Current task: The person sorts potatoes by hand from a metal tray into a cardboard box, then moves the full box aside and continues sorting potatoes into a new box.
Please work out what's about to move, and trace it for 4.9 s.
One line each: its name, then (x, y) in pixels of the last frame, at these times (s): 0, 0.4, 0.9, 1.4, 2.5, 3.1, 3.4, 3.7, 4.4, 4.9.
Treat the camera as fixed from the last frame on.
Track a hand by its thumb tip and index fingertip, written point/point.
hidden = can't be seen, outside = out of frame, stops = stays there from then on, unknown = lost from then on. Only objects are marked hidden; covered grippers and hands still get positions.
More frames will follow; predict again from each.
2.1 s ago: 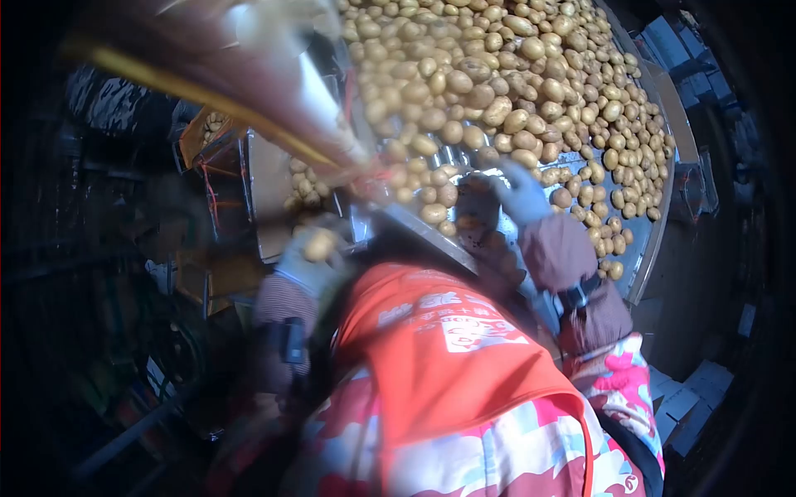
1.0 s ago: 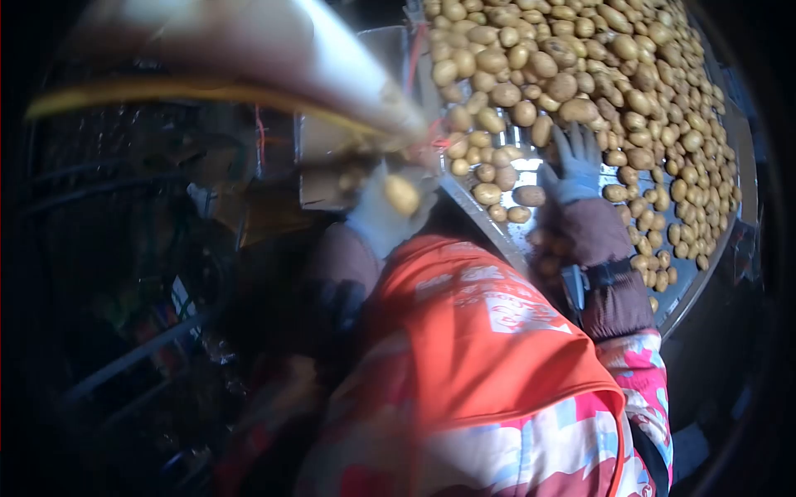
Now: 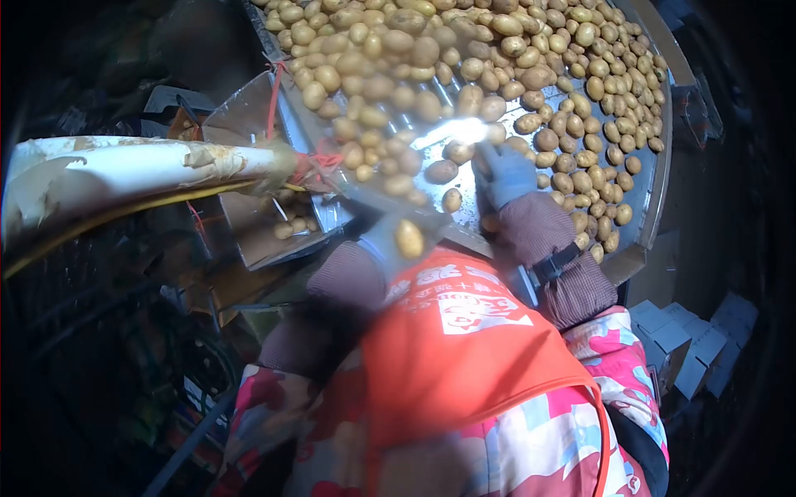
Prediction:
handful of large yellow potatoes: (409, 239) (336, 245) (388, 207) (355, 215) (365, 207) (390, 218) (392, 216) (393, 223) (373, 251) (321, 286)
left hand: (412, 194)/(434, 199) (335, 222)/(356, 215) (397, 206)/(395, 187) (362, 192)/(377, 190) (369, 175)/(390, 176) (349, 191)/(371, 191) (351, 190)/(375, 190) (340, 205)/(366, 203) (312, 237)/(341, 230) (300, 248)/(329, 243)
right hand: (481, 172)/(485, 149) (443, 124)/(447, 99) (408, 162)/(399, 130) (405, 151)/(398, 116) (414, 164)/(402, 136) (464, 56)/(460, 40) (485, 152)/(475, 133) (544, 80)/(541, 58) (468, 172)/(448, 172) (403, 211)/(398, 185)

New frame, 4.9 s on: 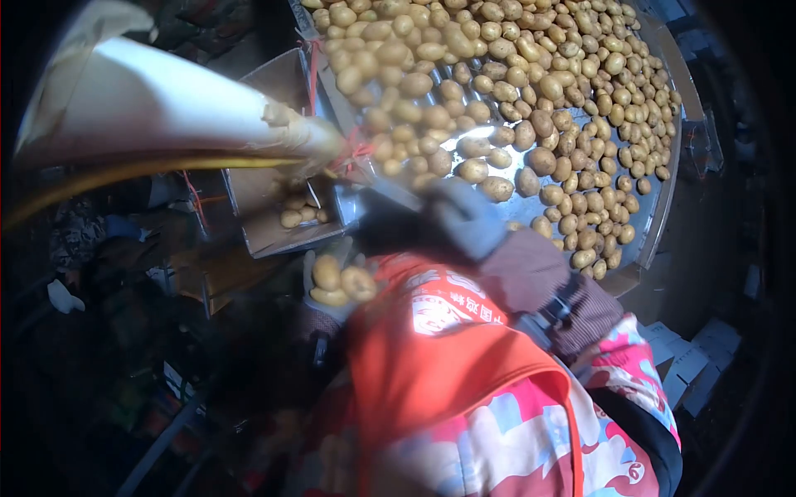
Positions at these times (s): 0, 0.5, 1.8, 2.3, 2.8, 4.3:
handful of large yellow potatoes: (340, 282) (377, 260) hidden hidden hidden (285, 334)
few brownish potatoes: hidden hidden (501, 195) (501, 195) (528, 180) (195, 281)
left hand: (320, 240)/(352, 237) (357, 220)/(396, 223) unknown
right hand: (437, 212)/(435, 185) (466, 208)/(463, 187) (450, 238)/(442, 206) (553, 184)/(552, 157) (520, 194)/(526, 163) (184, 260)/(204, 282)

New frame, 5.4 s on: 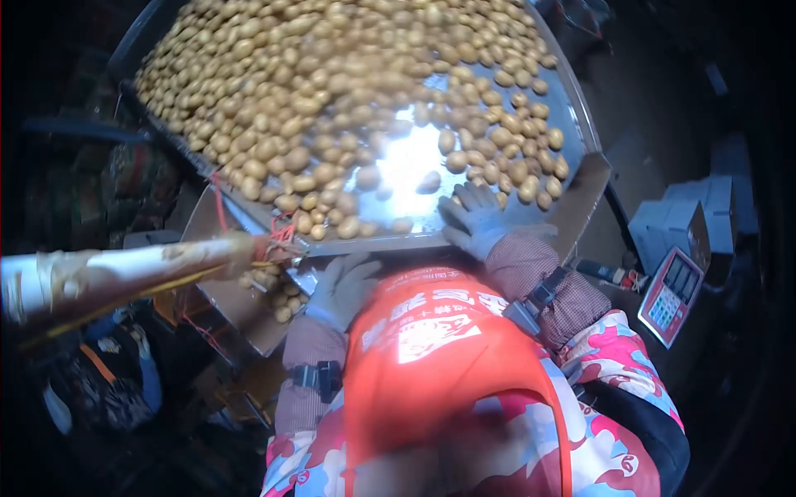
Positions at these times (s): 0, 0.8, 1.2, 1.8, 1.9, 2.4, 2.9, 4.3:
left hand: (334, 260)/(361, 257) (455, 215)/(450, 204) (489, 238)/(489, 233) (387, 290)/(384, 286) (395, 263)/(398, 262) (322, 183)/(314, 178) (380, 204)/(380, 206) (334, 222)/(333, 209)
right hand: (453, 230)/(451, 202) (552, 167)/(553, 141) (523, 199)/(519, 176) (472, 176)/(467, 158) (460, 183)/(451, 162) (464, 169)/(447, 152) (462, 197)/(452, 177) (409, 193)/(397, 190)

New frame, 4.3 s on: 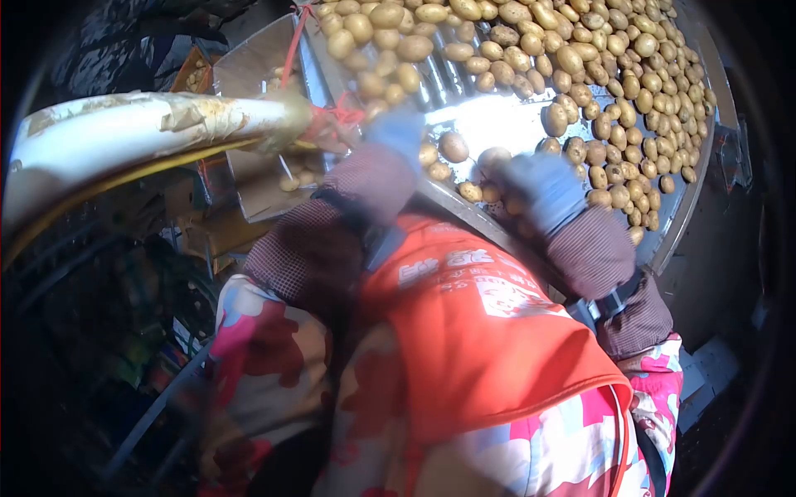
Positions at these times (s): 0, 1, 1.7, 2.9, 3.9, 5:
handful of small potatoes: hidden (391, 212) (483, 172) (484, 201) (438, 199) (396, 257)
left hand: (412, 141)/(419, 127) (375, 195)/(391, 181) (480, 144)/(507, 161) (480, 184)/(494, 183) (435, 175)/(454, 177) (362, 238)/(388, 224)
right hand: (510, 181)/(501, 167) (439, 173)/(439, 164) (486, 188)/(501, 161) (515, 60)/(516, 28) (540, 69)/(542, 57) (380, 105)/(374, 80)

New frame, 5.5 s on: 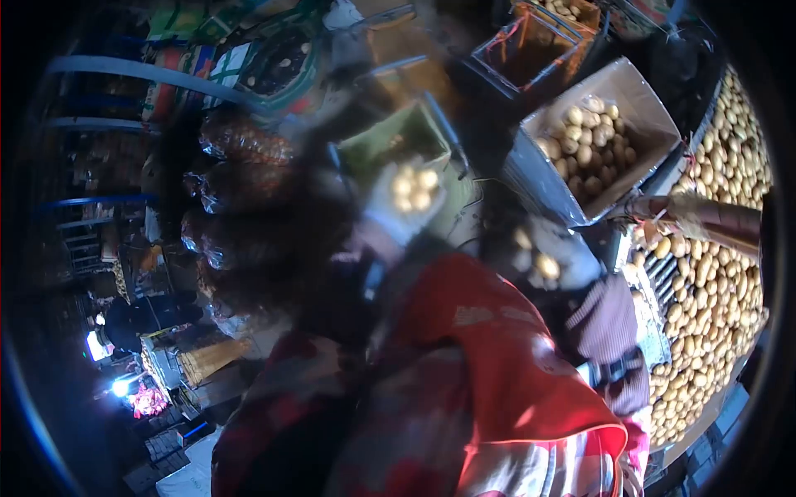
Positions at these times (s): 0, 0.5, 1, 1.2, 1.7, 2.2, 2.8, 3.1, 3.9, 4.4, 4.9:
tan oval potato: hidden hidden hidden hidden (633, 362) (597, 190) (616, 340) (618, 317) stops
left hand: (391, 163)/(416, 161) (522, 224)/(528, 236) (620, 369)/(613, 368) (617, 377)/(622, 376) (626, 364)/(642, 363) (604, 180)/(596, 187) (618, 345)/(625, 344) (636, 311)/(628, 320) (645, 315)/(628, 324) (642, 315)/(624, 327) (640, 321)/(628, 324)
right hand: (540, 216)/(522, 227) (605, 316)/(628, 304) (570, 417)/(589, 424) (603, 406)/(621, 412) (618, 416)/(633, 417) (609, 380)/(627, 379) (635, 423)/(642, 422) (641, 398)/(648, 401) (651, 407)/(659, 410) (587, 422)/(601, 418) (640, 386)/(649, 381)

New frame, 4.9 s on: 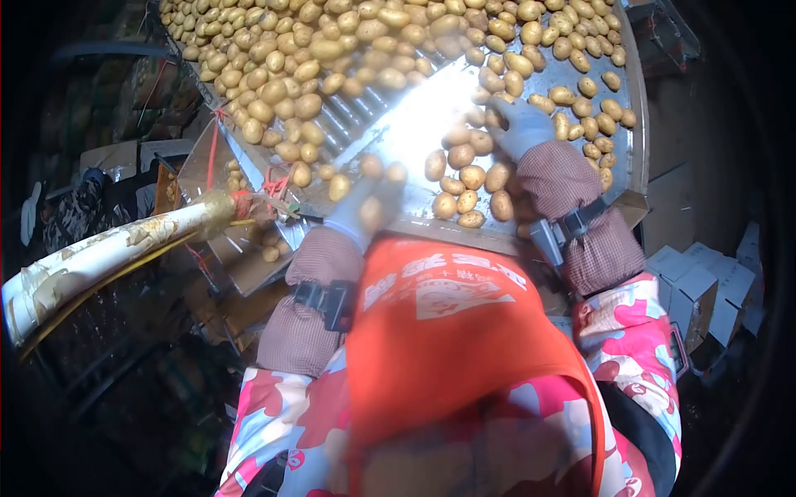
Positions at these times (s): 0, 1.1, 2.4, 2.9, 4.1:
tan oval potato: (371, 214) (378, 257) (395, 248) (401, 250) hidden
left hand: (376, 180)/(392, 182) (389, 232)/(404, 216) (397, 207)/(423, 217) (393, 211)/(420, 213) (271, 363)/(272, 353)
right hand: (492, 128)/(489, 106) (450, 187)/(453, 174) (497, 116)/(493, 109) (481, 121)/(475, 101) (190, 382)/(204, 381)

